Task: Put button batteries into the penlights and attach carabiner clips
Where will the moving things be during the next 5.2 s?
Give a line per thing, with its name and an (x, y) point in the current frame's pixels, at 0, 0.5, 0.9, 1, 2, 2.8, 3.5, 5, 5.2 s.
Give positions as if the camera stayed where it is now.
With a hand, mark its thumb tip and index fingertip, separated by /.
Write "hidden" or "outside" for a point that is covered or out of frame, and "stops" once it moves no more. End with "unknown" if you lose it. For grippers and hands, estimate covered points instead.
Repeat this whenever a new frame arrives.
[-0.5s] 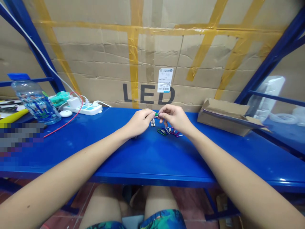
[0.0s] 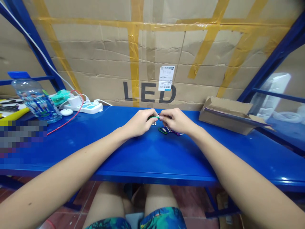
green penlight: (153, 118) (156, 117) (157, 121) (157, 121) (158, 122) (157, 117) (151, 111) (153, 115) (153, 120)
small silver end cap: (159, 118) (158, 118) (160, 121) (160, 121) (160, 122) (159, 117) (154, 110) (157, 114) (159, 116)
green carabiner clip: (163, 131) (163, 131) (163, 131) (163, 131) (163, 131) (163, 131) (155, 129) (160, 114) (160, 113)
left hand: (157, 118)/(158, 120) (157, 117)/(155, 123) (158, 122)/(157, 124) (158, 122)/(157, 124) (158, 122)/(155, 127) (156, 119)/(156, 121) (153, 112)/(153, 113) (155, 115)/(155, 115) (158, 120)/(158, 119)
right hand: (160, 118)/(164, 124) (160, 119)/(164, 124) (159, 123)/(166, 126) (159, 123)/(165, 126) (161, 123)/(166, 127) (158, 118)/(162, 123) (158, 133)/(158, 135) (162, 115)/(157, 114) (162, 114)/(157, 113)

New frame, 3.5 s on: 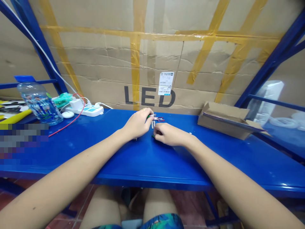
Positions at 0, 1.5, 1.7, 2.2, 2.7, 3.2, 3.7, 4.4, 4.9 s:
green penlight: (151, 115) (153, 119) (153, 124) (153, 122) (153, 118) (153, 117) (157, 119) (156, 120) (155, 122)
small silver end cap: (154, 114) (157, 118) (159, 121) (159, 118) (157, 118) hidden hidden hidden hidden
green carabiner clip: (155, 132) (160, 118) (159, 117) (162, 115) (160, 117) hidden hidden hidden hidden
left hand: (153, 116)/(153, 117) (155, 119)/(155, 119) (157, 124)/(157, 123) (157, 122)/(156, 121) (155, 119)/(154, 119) (152, 118)/(154, 116) (137, 96)/(152, 105) (137, 97)/(153, 108) (138, 97)/(153, 109)
right hand: (158, 137)/(158, 139) (162, 119)/(157, 118) (161, 118)/(157, 117) (161, 116)/(159, 114) (159, 120)/(160, 115) (156, 121)/(157, 125) (161, 122)/(162, 126) (156, 124)/(159, 127) (158, 126)/(157, 130)

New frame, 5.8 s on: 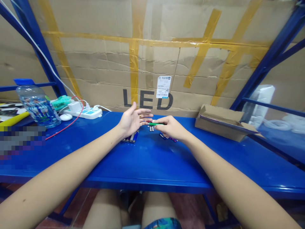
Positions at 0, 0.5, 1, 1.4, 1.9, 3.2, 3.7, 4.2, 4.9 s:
green penlight: (153, 124) (155, 122) (154, 123) (155, 122) (157, 121) (158, 115) (152, 117) (148, 118) (150, 119)
left hand: (136, 100)/(151, 111) (136, 100)/(151, 112) (137, 100)/(151, 111) (137, 101)/(151, 112) (136, 101)/(151, 111) (131, 99)/(138, 109) (130, 106)/(131, 114) (132, 108)/(133, 115) (132, 109)/(133, 116)
right hand: (155, 127)/(150, 128) (156, 125)/(150, 126) (156, 125)/(150, 126) (156, 124)/(151, 126) (158, 123)/(153, 125) (160, 117)/(160, 121) unknown

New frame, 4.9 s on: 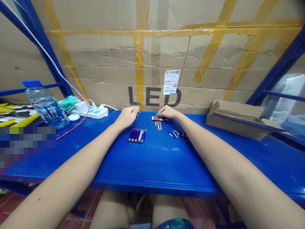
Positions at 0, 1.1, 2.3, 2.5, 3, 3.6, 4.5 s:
blue penlight: (143, 136) (143, 136) (182, 119) (177, 119) (176, 120) (166, 128) (164, 130)
silver button battery: hidden hidden hidden hidden hidden (156, 133) (165, 128)
left hand: (139, 107)/(140, 114) (145, 129)/(147, 131) (157, 136)/(156, 132) (158, 130)/(160, 128) (155, 131)/(161, 131) (155, 130)/(157, 132) (164, 127)/(166, 129)
right hand: (157, 117)/(157, 117) (150, 140)/(141, 137) (182, 121)/(182, 117) (178, 124)/(177, 119) (177, 126)/(176, 122) (169, 132)/(166, 130) (167, 132)/(165, 132)

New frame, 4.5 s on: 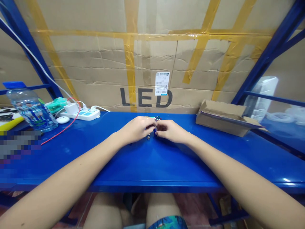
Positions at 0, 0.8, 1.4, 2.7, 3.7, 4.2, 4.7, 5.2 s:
blue penlight: (155, 130) (157, 131) (156, 130) (157, 130) (155, 123) (154, 120) (151, 121) (153, 123)
small silver end cap: (149, 138) (149, 138) (149, 138) (149, 138) (148, 140) (157, 120) (156, 122) (157, 124)
left hand: (154, 127)/(156, 129) (147, 131)/(149, 135) (155, 127)/(156, 127) (155, 127)/(157, 128) (148, 114)/(151, 112) (156, 123)/(158, 116) (155, 123)/(157, 119) (155, 123)/(154, 128)
right hand: (158, 132)/(155, 132) (158, 134)/(155, 134) (158, 133)/(155, 132) (158, 132)/(156, 132) (149, 139)/(149, 141) (159, 119)/(159, 121) (155, 122)/(159, 122) (158, 125)/(160, 131)

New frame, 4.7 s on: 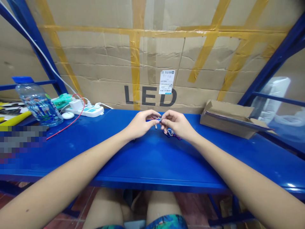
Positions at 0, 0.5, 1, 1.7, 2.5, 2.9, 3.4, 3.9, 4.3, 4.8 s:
blue penlight: (155, 119) (157, 121) (159, 122) (159, 124) (160, 123) (161, 124) (160, 124) (162, 120) (161, 123) (164, 122)
left hand: (160, 121)/(161, 117) (159, 121)/(157, 127) (160, 121)/(159, 127) (160, 124)/(160, 126) (160, 123)/(159, 127) (160, 126)/(161, 127) (161, 125)/(161, 127) (161, 122)/(162, 125) (162, 124)/(160, 125) (161, 122)/(159, 125)
right hand: (159, 120)/(163, 121) (162, 123)/(164, 130) (162, 124)/(167, 131) (163, 125)/(168, 132) (162, 125)/(168, 132) (163, 124)/(167, 131) (163, 125)/(169, 132) (162, 122)/(168, 129) (163, 122)/(168, 129) (164, 122)/(170, 128)

